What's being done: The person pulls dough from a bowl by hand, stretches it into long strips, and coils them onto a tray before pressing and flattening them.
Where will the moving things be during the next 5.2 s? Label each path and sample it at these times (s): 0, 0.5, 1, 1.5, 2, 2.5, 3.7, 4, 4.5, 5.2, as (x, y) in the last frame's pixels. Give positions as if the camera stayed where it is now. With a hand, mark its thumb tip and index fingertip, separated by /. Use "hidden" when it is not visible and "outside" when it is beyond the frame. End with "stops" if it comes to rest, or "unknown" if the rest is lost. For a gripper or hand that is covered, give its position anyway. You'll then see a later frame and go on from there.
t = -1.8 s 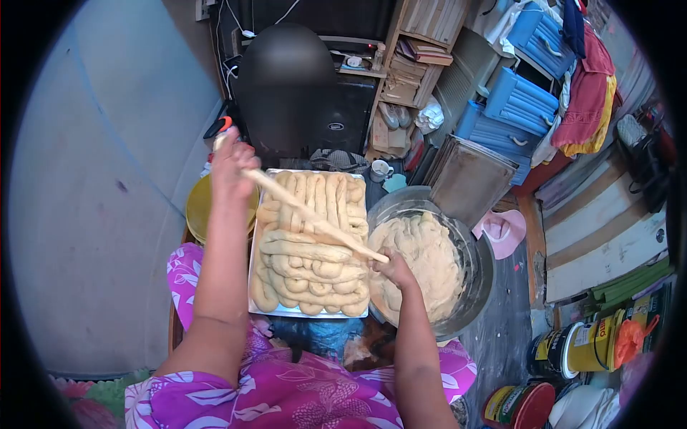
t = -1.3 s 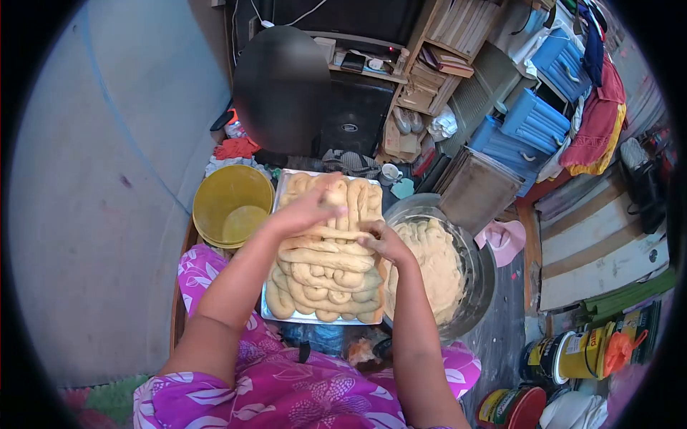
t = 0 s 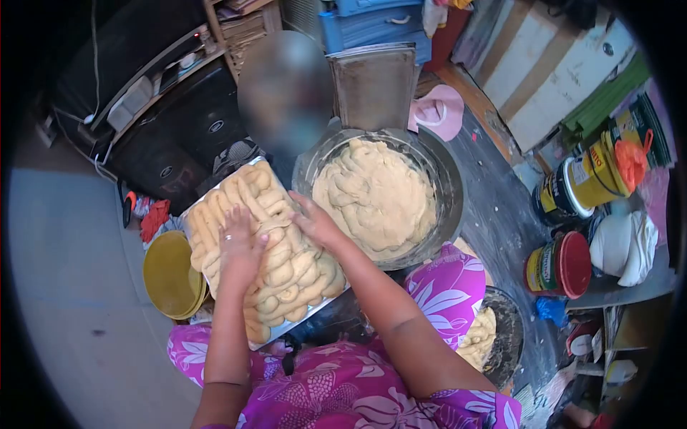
dough strip: (268, 228) (239, 251) stops
dough strip: hidden hidden hidden (383, 123) (328, 165) (359, 205) (132, 291) (215, 176) (231, 213) (220, 230)
left hand: (257, 240)/(236, 217) (346, 259)/(341, 228) (340, 236)/(335, 209) (395, 103)/(389, 101) (313, 66)/(313, 74) (353, 201)/(349, 199) (48, 286)/(52, 287) (185, 198)/(180, 172) (197, 251)/(189, 242) (213, 248)/(198, 230)
right hand: (288, 221)/(289, 199) (350, 213)/(344, 202) (334, 177)/(335, 175) (371, 109)/(381, 86) (352, 235)/(354, 227) (392, 221)/(407, 209) (251, 227)/(240, 211) (227, 205)/(227, 181) (286, 168)/(292, 160) (225, 222)/(227, 197)

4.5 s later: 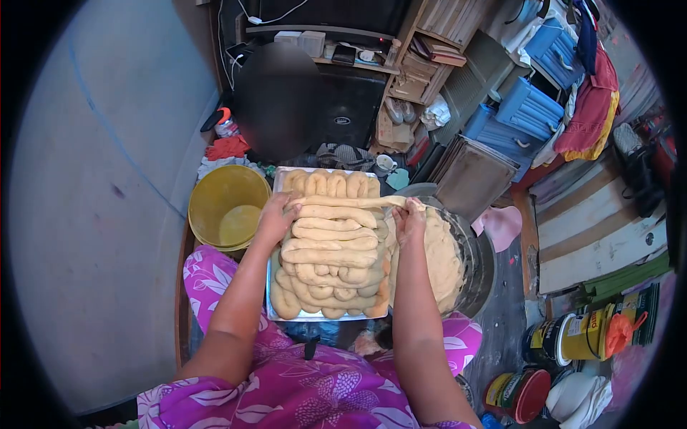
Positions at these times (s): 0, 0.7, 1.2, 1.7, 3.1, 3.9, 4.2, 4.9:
dough strip: (346, 202) (329, 208) (348, 214) stops
long dough strip: hidden hidden hidden hidden hidden (465, 234) (487, 243) (505, 242)
left hand: (299, 208)/(293, 195) (318, 217)/(311, 193) (359, 228)/(356, 196) (407, 303)/(412, 277) (414, 294)/(416, 273) (418, 298)/(423, 275) (445, 255)/(445, 231) (455, 237)/(459, 253)
right hand: (406, 201)/(410, 198) (338, 205)/(348, 187) (391, 215)/(402, 203) (402, 289)/(410, 285) (430, 224)/(444, 226) (477, 240)/(473, 238) (480, 245)/(474, 244) (527, 234)/(518, 224)

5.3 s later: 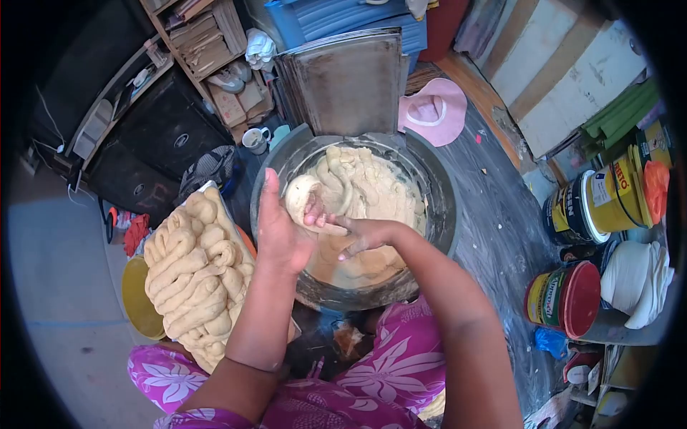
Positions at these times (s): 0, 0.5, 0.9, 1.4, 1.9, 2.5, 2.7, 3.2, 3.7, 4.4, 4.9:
long dough strip: (304, 202) (327, 157) (324, 208) (324, 206) (324, 206) (279, 126) (185, 163) (255, 149) (240, 229) (230, 193) (209, 250)
left hand: (264, 172)/(307, 203) (262, 167)/(297, 158) (316, 214)/(321, 217) (363, 282)/(356, 260) (362, 275)/(361, 264) (107, 57)/(144, 37) (44, 111)/(69, 87) (202, 138)/(214, 101) (117, 262)/(123, 180) (127, 269)/(129, 197) (196, 251)/(188, 208)
right hand: (341, 253)/(329, 217) (360, 168)/(354, 144) (377, 205)/(380, 181) (383, 201)/(387, 180) (377, 200)/(380, 180) (336, 245)/(338, 239) (339, 227)/(339, 225) (303, 187)/(305, 178) (335, 177)/(336, 174) (358, 47)/(358, 55) (306, 244)/(302, 238)

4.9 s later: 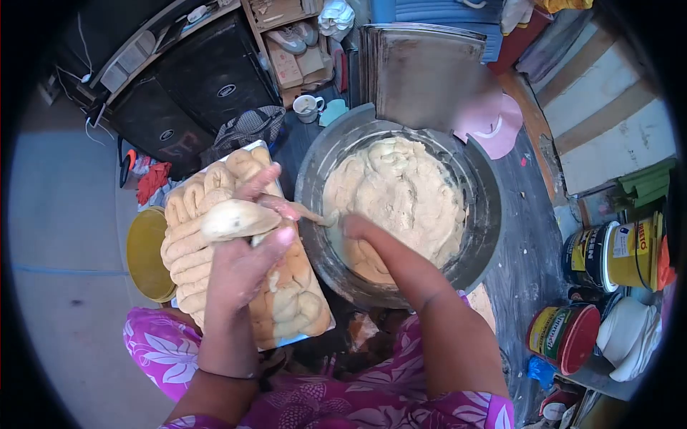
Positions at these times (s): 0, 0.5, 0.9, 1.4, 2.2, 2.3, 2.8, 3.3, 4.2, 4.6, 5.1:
long dough strip: (249, 219) (274, 239) (274, 241) (272, 214) (316, 214) (322, 202) (131, 296) (86, 323) (43, 241) (141, 204) (184, 201)
left hand: (283, 236)/(265, 173) (313, 250)/(299, 187) (319, 257)/(304, 194) (313, 232)/(309, 212) (331, 246)/(322, 199) (325, 244)/(318, 184) unknown
right hand: (346, 228)/(342, 221) (385, 280)/(385, 270) (369, 274)/(384, 272) (351, 224)/(348, 224) (339, 265)/(344, 255) (325, 254)/(326, 235) (359, 252)/(360, 244) (152, 233)/(147, 208) (74, 204)/(80, 195) (224, 149)/(215, 149) (263, 153)/(256, 148)

